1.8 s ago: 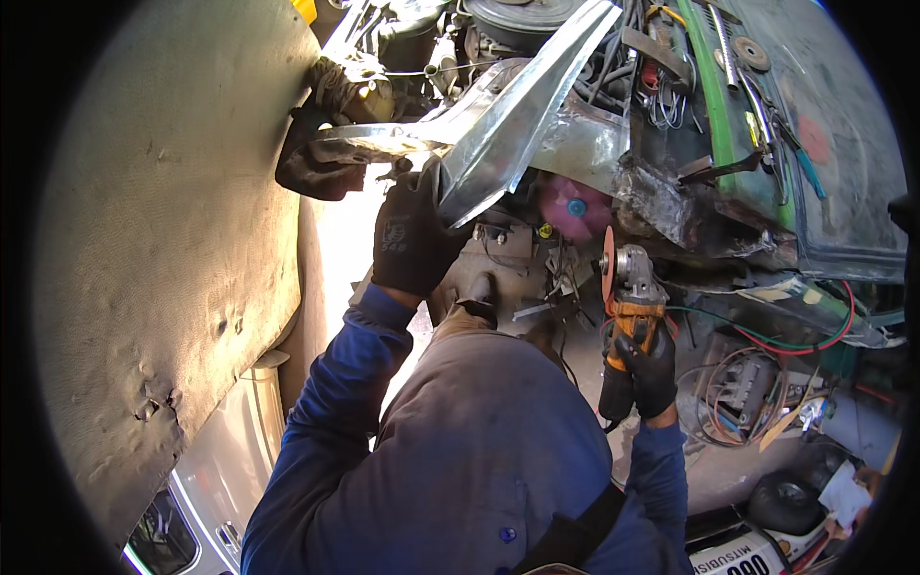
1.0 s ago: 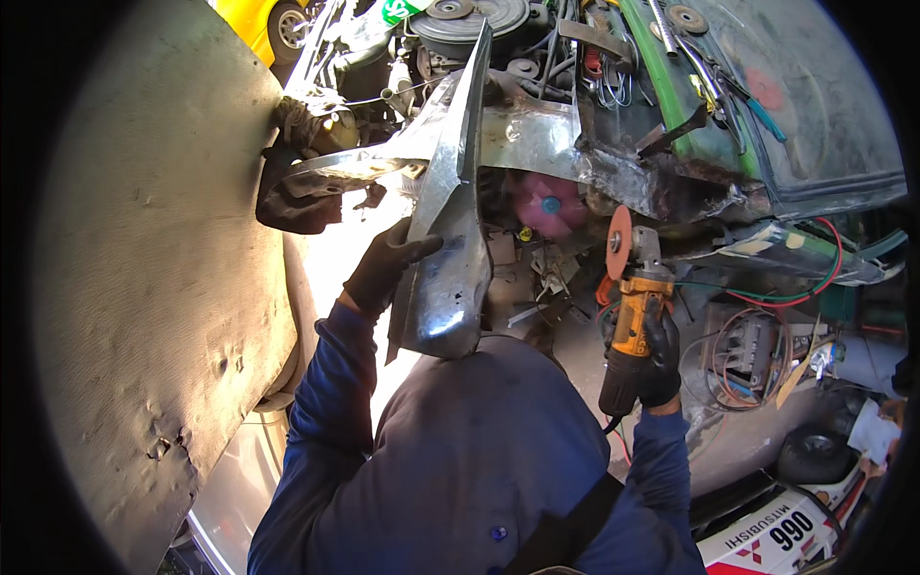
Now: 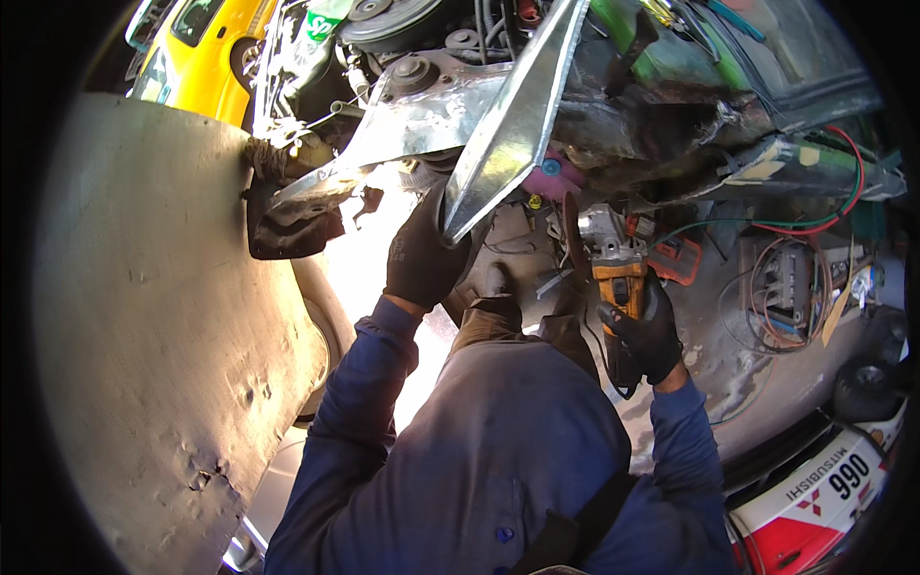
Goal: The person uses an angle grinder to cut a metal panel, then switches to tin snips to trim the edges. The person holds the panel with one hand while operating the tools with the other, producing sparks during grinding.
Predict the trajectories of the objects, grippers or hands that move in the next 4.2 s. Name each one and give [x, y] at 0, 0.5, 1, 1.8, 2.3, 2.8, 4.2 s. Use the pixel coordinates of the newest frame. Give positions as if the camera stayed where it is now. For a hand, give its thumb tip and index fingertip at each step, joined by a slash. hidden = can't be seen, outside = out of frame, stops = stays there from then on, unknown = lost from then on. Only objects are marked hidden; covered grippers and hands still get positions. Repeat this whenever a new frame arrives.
sheet metal panel: [506, 144] [504, 139] [507, 140] [531, 133] [538, 132] [538, 135] [533, 139]
orange angle grinder: [618, 283] [606, 264] [604, 257] [647, 228] [651, 225] [657, 217] [660, 203]
left hand: [479, 226]/[458, 185] [478, 226]/[455, 172] [478, 226]/[451, 167] [466, 222]/[455, 157] [470, 215]/[467, 150] stops
right hand: [604, 309]/[616, 269] [591, 292]/[606, 245] [590, 286]/[607, 234] [648, 248]/[638, 230] [653, 248]/[641, 227] [657, 237]/[646, 217] [662, 222]/[650, 202]

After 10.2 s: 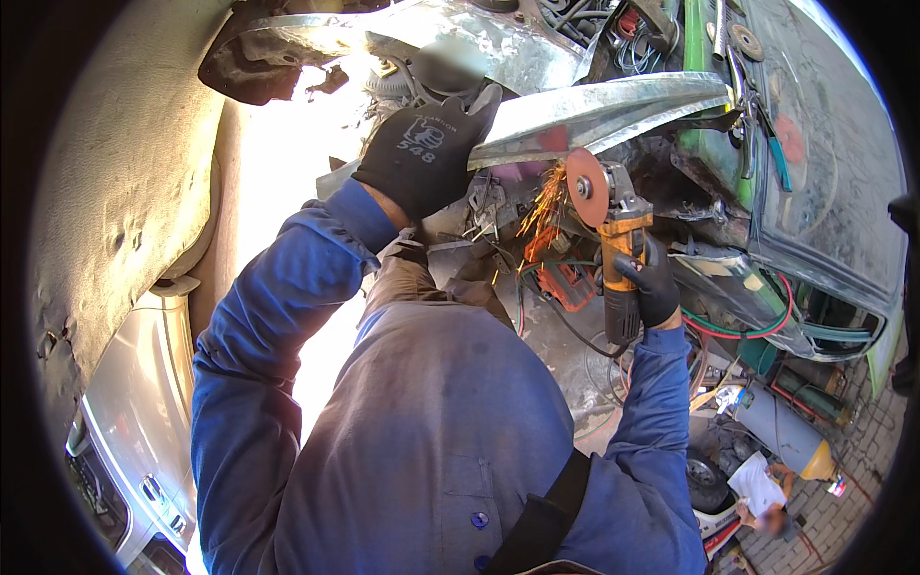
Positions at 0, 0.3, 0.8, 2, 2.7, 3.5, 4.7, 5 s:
sheet metal panel: [565, 119] [565, 118] hidden [558, 126] [505, 146] [495, 129] [486, 141] [498, 141]
orange angle grinder: [622, 241] [622, 242] [622, 243] [615, 257] [618, 277] [569, 239] [577, 245] [596, 214]
right hand: [618, 257]/[610, 238] [618, 256]/[611, 239] [618, 257]/[610, 238] [611, 276]/[600, 257] [598, 297]/[609, 264] [538, 267]/[580, 207] [547, 265]/[601, 216] [563, 232]/[608, 194]

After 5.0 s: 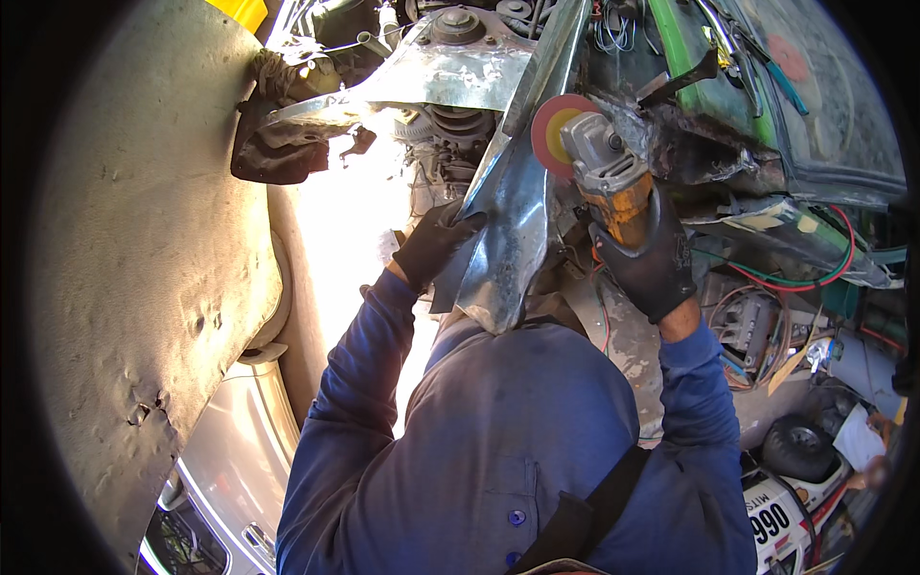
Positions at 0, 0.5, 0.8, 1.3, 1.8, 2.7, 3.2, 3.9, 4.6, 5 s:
sheet metal panel: [517, 161] [511, 169] [509, 168] [506, 167] [505, 165] [547, 132] [555, 140] stops
orange angle grinder: [622, 204] [594, 178] [588, 173] [584, 170] [583, 169] [643, 274] [635, 266] stops
left hand: [484, 219]/[487, 220] [463, 232]/[484, 215] [462, 227]/[484, 212] [462, 226]/[485, 211] [472, 221]/[485, 209] [498, 215]/[491, 171] [506, 218]/[497, 171] stops
right hand: [596, 231]/[628, 182] [581, 207]/[611, 151] [572, 206]/[604, 144] [573, 202]/[601, 140] [573, 196]/[601, 136] [622, 298]/[642, 248] [615, 288]/[630, 243] [622, 289]/[632, 236] unknown

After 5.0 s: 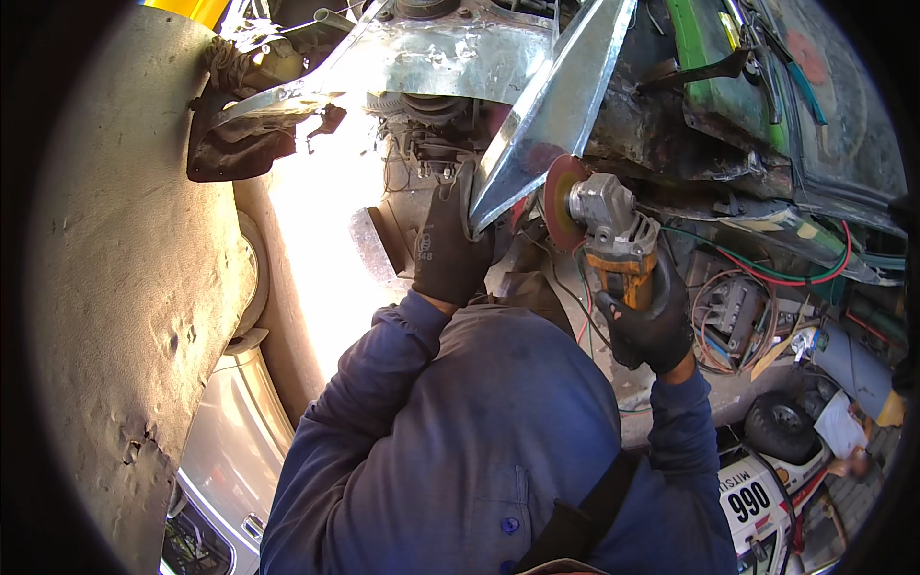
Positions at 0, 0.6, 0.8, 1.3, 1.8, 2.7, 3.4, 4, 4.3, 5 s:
sheet metal panel: [543, 124] [544, 124] [543, 124] [513, 141] [487, 132] [494, 139] [521, 130] [403, 108] [319, 47] [206, 44]
orange angle grinder: [625, 272] [630, 276] [631, 279] [656, 251] [663, 195] [648, 194] [688, 242] [675, 279] [661, 235] outside
right hand: [604, 296]/[622, 238] [608, 300]/[629, 243] [608, 301]/[632, 246] [620, 275]/[654, 227] [621, 219]/[693, 151] [624, 216]/[693, 146] [639, 266]/[700, 209] [643, 310]/[674, 261] [636, 260]/[664, 209] outside

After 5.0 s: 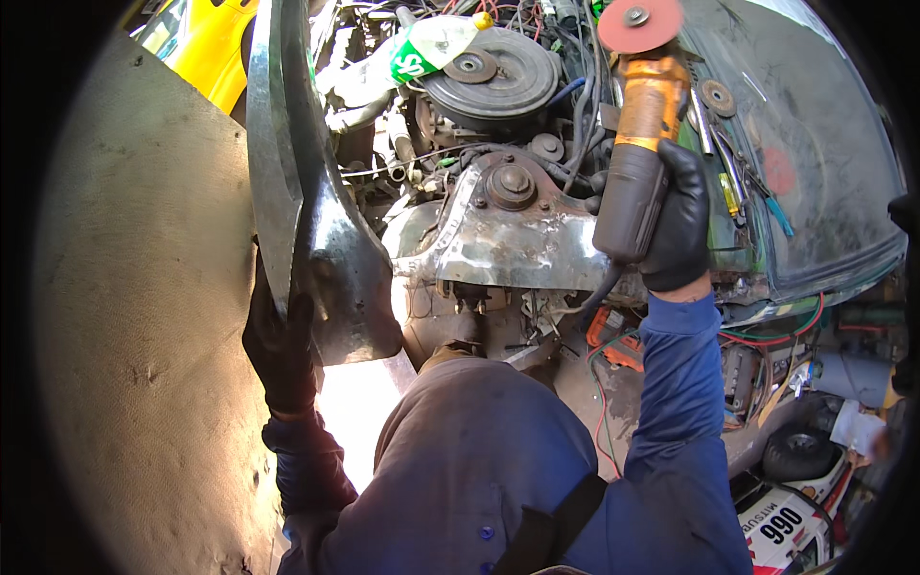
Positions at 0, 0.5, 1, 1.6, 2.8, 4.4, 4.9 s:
sheet metal panel: [299, 194] [345, 203] [345, 202] [347, 211] [346, 216] [458, 238] [578, 250]
orange angle grinder: [647, 118] [544, 56] [516, 60] [516, 64] stops
left hand: [302, 298]/[267, 257] [329, 319]/[318, 289] [324, 309]/[309, 281] [332, 308]/[320, 284] [330, 318]/[324, 296] [391, 293]/[398, 249] [516, 291]/[542, 248]
right hand: [663, 150]/[620, 151] [554, 59]/[533, 67] [532, 57]/[506, 63] [531, 69]/[502, 74] [513, 74]/[513, 87] [513, 168]/[515, 124] [634, 153]/[623, 130]

